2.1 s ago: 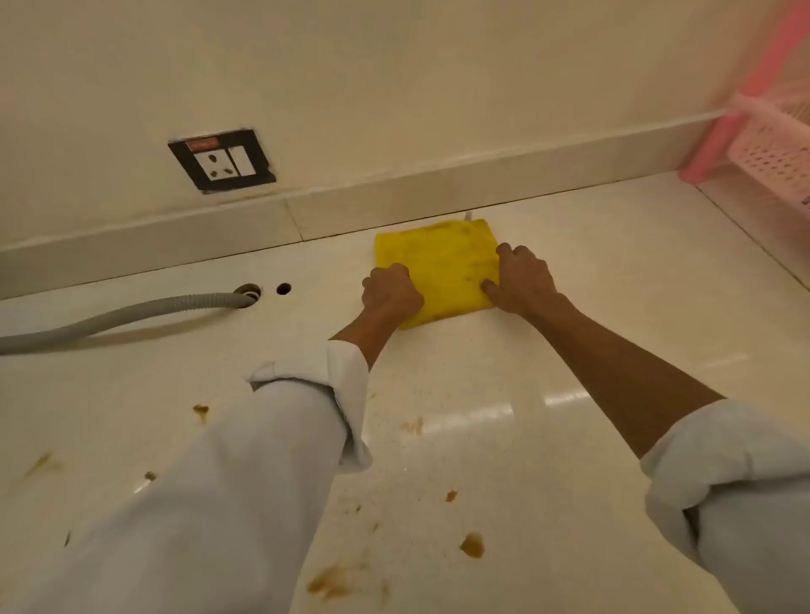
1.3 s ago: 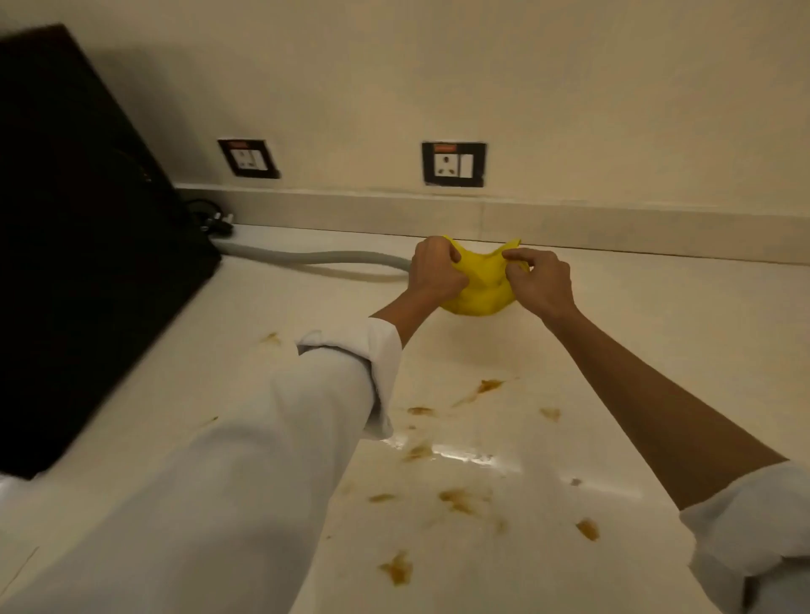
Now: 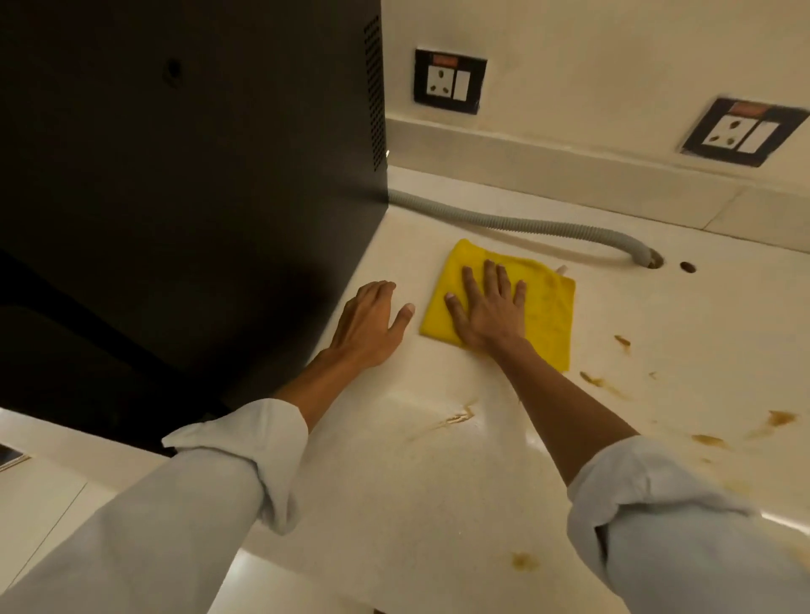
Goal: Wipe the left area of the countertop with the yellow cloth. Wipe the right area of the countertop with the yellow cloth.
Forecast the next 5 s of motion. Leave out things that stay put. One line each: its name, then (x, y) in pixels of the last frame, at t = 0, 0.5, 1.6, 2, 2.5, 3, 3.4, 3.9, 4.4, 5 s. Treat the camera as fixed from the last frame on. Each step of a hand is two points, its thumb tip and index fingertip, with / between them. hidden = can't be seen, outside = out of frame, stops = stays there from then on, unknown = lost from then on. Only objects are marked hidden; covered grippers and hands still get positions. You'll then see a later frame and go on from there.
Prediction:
yellow cloth: (504, 304) (531, 305) (544, 374) (569, 332) (455, 383) (563, 528) (688, 486) (572, 355) (426, 482) outside
left hand: (408, 305)/(391, 283) (392, 320)/(376, 289) (404, 375)/(381, 329) (384, 427)/(361, 368) (359, 417)/(355, 366) (409, 428)/(399, 378) (425, 379)/(411, 339) (410, 356)/(405, 331) (419, 384)/(414, 352) (574, 473)/(548, 413)
right hand: (450, 293)/(472, 265) (479, 288)/(508, 262) (480, 359)/(512, 323) (505, 321)/(539, 291) (386, 386)/(416, 338) (483, 509)/(522, 447) (609, 443)/(656, 410) (509, 339)/(542, 307) (345, 478)/(388, 415) (537, 581)/(582, 514)

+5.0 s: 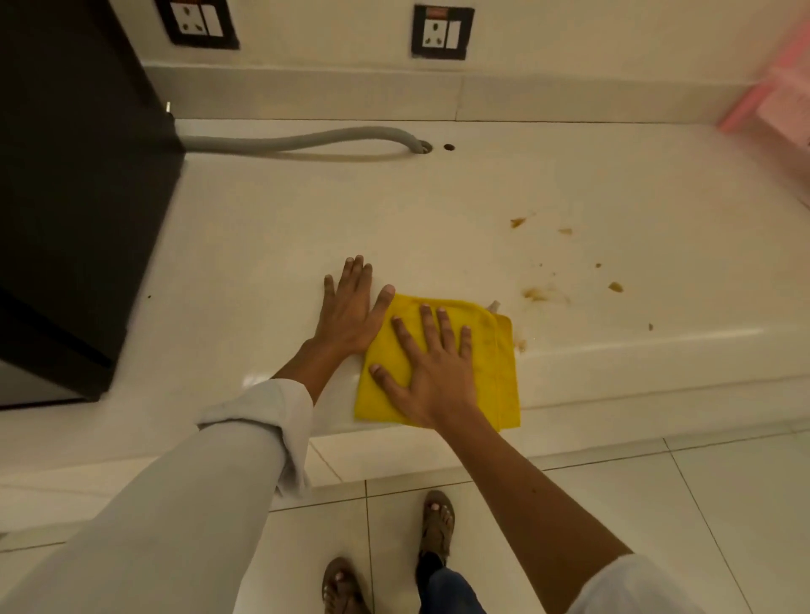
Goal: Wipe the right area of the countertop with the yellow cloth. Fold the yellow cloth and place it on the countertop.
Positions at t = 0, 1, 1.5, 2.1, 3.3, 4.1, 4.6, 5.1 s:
yellow cloth: (438, 362) (539, 210) (469, 250) (572, 340) (564, 227) (510, 315) (639, 308) (623, 300)
left hand: (386, 288)/(365, 262) (447, 229)/(411, 209) (423, 211)/(399, 199) (457, 236)/(419, 218) (467, 194)/(450, 204) (521, 206)/(495, 204) (582, 242)/(551, 238) (571, 272)/(563, 267)
right hand: (377, 362)/(402, 314) (493, 200)/(512, 181) (422, 250)/(435, 218) (515, 332)/(535, 293) (522, 221)/(532, 196) (459, 320)/(463, 279) (587, 306)/(592, 268) (645, 279)/(667, 253)

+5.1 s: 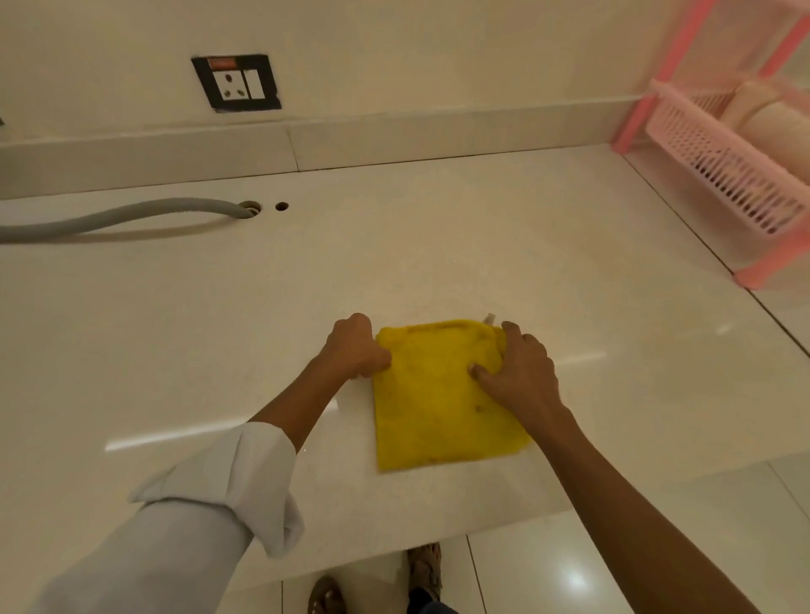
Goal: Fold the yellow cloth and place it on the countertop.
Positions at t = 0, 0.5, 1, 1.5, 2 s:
yellow cloth: (444, 394) (428, 296) (397, 193) stops
left hand: (383, 362)/(369, 359) (367, 278)/(364, 283) (351, 170)/(347, 161) (369, 185)/(358, 175) (376, 195)/(357, 174)
right hand: (469, 366)/(503, 327) (457, 264)/(464, 233) (427, 168)/(435, 145) (414, 182)/(411, 168) (417, 186)/(418, 178)

